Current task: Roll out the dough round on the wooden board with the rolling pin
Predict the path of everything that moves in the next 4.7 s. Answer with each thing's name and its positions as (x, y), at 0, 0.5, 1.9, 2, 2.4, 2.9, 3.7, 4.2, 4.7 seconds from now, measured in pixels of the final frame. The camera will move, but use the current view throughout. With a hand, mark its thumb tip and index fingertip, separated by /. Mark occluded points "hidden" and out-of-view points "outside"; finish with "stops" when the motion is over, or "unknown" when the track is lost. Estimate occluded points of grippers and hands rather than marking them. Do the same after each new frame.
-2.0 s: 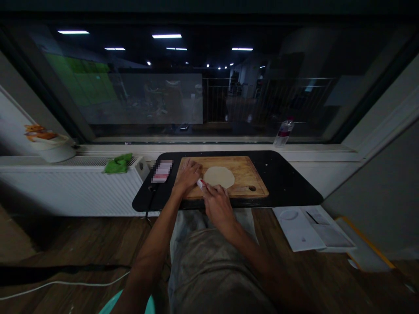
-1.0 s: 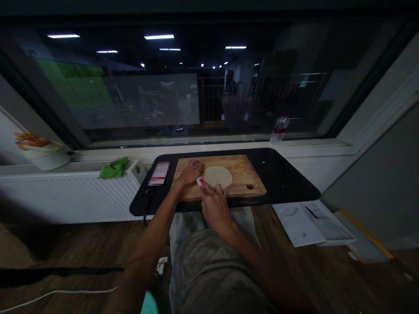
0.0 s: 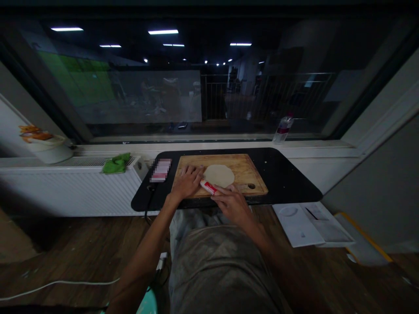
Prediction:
rolling pin with red and white wrapper: (208, 187) (212, 186) (215, 180) (215, 181) (216, 178) (216, 175) (216, 171) stops
left hand: (199, 178)/(205, 169) (203, 176)/(208, 169) (203, 173)/(204, 167) (203, 173)/(204, 167) (203, 169)/(204, 165) (203, 164)/(202, 162) (205, 172)/(204, 168) (197, 159)/(196, 160) (199, 165)/(199, 163)
right hand: (216, 199)/(208, 198) (222, 193)/(216, 187) (228, 171)/(224, 167) (228, 170)/(224, 167) (230, 166)/(226, 164) (231, 162)/(227, 158) (224, 158)/(220, 157) (220, 156)/(219, 156) (220, 160)/(218, 157)

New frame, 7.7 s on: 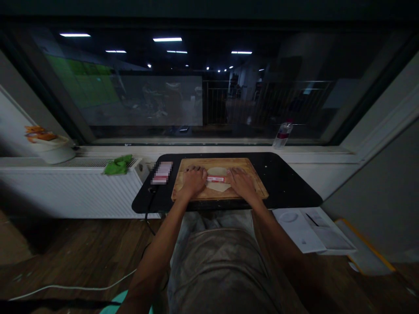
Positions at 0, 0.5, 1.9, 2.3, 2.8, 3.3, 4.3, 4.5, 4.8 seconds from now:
left hand: (204, 171)/(203, 173) (205, 172)/(203, 174) (208, 178)/(207, 174) (209, 173)/(209, 172) (209, 175)/(208, 173) (212, 183)/(212, 174) (213, 184)/(206, 178) (211, 179)/(204, 175) (211, 179)/(205, 173)
right hand: (228, 171)/(228, 171) (230, 169)/(229, 170) (233, 177)/(230, 176) (230, 171)/(229, 173) (225, 176)/(225, 173) (221, 185)/(223, 176) (221, 183)/(224, 176) (222, 177)/(223, 173) (221, 175)/(222, 174)

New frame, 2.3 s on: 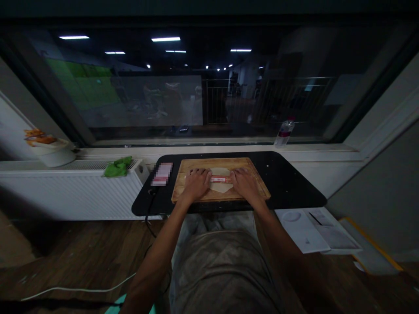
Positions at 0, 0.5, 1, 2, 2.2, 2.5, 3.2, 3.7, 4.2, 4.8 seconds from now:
left hand: (210, 173)/(210, 173) (210, 176)/(209, 174) (213, 184)/(213, 175) (214, 185)/(206, 179) (212, 180)/(205, 176) (212, 179)/(206, 173) (212, 178)/(209, 171) (210, 178)/(208, 181) (211, 177)/(209, 178) (209, 180)/(208, 181)
right hand: (231, 171)/(230, 174) (227, 177)/(226, 173) (222, 186)/(224, 177) (222, 184)/(225, 176) (223, 178)/(224, 173) (222, 176)/(223, 174) (219, 177)/(223, 175) (222, 182)/(224, 178) (219, 183)/(224, 179) (220, 183)/(224, 182)

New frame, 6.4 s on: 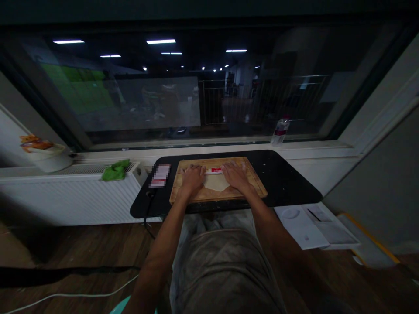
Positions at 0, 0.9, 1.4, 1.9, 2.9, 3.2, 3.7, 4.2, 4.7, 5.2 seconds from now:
rolling pin with red and white wrapper: (214, 170) (215, 177) (216, 178) (215, 177) (216, 177) (216, 183) (216, 180) (217, 183) (215, 181) (218, 184)
left hand: (204, 167)/(203, 171) (204, 172)/(206, 171) (204, 174)/(206, 174) (206, 173)/(207, 171) (210, 174)/(209, 177) (210, 179)/(209, 180) (210, 174)/(209, 178) (209, 180)/(210, 181) (209, 175)/(208, 178) (208, 179)/(209, 180)
right hand: (222, 167)/(221, 170) (224, 173)/(220, 168) (224, 172)/(221, 173) (221, 171)/(219, 170) (220, 172)/(221, 176) (220, 177)/(221, 180) (220, 176)/(220, 181) (221, 185)/(220, 179) (219, 178)/(221, 180) (221, 184)/(221, 181)

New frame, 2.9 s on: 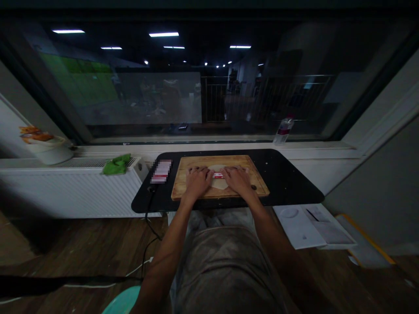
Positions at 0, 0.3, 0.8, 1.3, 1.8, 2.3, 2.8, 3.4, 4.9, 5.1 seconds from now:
left hand: (212, 172)/(210, 174) (212, 176)/(210, 177) (212, 172)/(211, 176) (211, 178)/(212, 178) (211, 173)/(210, 176) (210, 177)/(211, 178) (211, 177)/(210, 178) (211, 177)/(212, 173) (207, 164)/(207, 162) (206, 162)/(206, 162)
right hand: (222, 170)/(223, 174) (222, 175)/(222, 178) (222, 174)/(222, 179) (223, 183)/(222, 177) (221, 176)/(222, 178) (223, 182)/(223, 179) (224, 181)/(223, 178) (224, 178)/(223, 170) (226, 163)/(224, 167) (226, 161)/(223, 164)

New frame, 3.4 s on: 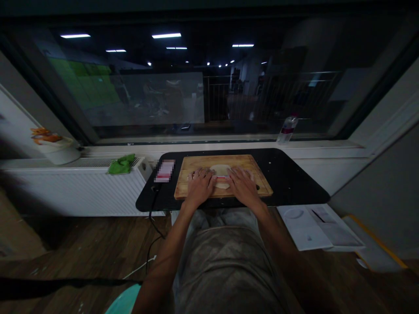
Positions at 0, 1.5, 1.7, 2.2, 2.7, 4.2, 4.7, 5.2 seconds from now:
rolling pin with red and white wrapper: (222, 179) (220, 166) (220, 166) (222, 167) (222, 171) (222, 167) (224, 173) (223, 169)
left hand: (214, 176)/(214, 172) (209, 163)/(210, 161) (209, 161)/(209, 161) (208, 163)/(206, 166) (209, 164)/(210, 165) (211, 162)/(209, 166) stops
right hand: (227, 177)/(226, 169) (228, 162)/(227, 166) (228, 160)/(225, 163) (231, 163)/(227, 165) (229, 175)/(228, 167) (229, 161)/(231, 163) (228, 175)/(232, 168) (231, 164)/(233, 165)

